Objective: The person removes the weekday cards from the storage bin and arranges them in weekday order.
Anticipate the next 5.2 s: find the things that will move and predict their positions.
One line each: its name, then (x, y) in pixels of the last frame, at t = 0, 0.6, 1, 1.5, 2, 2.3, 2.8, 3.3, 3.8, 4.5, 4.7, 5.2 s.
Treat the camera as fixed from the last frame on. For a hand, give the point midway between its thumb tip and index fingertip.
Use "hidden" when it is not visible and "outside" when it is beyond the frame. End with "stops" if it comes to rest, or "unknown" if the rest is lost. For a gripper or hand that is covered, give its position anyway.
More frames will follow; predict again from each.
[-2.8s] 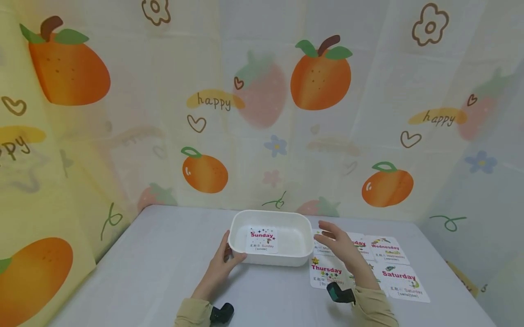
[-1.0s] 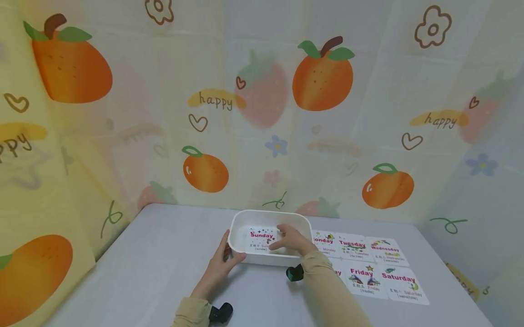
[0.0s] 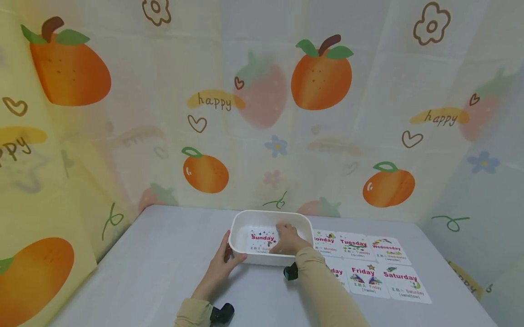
Sunday card: (263, 242) (263, 242) (265, 240) (270, 235) (272, 237) (271, 237) (270, 235) (275, 241) (287, 256) (295, 272) (298, 275) (307, 287)
right hand: (268, 238) (267, 242) (269, 239) (276, 231) (277, 228) (276, 228) (278, 227) (284, 234) (294, 246) (303, 259) (305, 263) (312, 272)

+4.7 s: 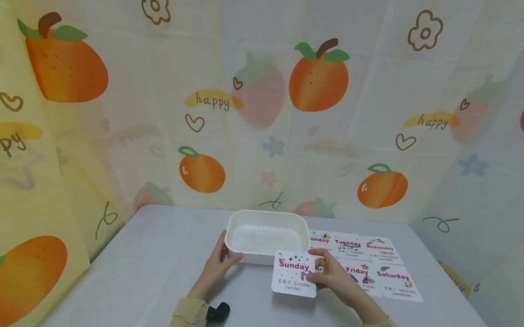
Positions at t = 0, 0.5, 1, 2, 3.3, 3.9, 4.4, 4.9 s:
Sunday card: (294, 274) (302, 285) (312, 292) (325, 308) (330, 313) stops
right hand: (301, 262) (307, 271) (317, 278) (328, 290) (333, 303) stops

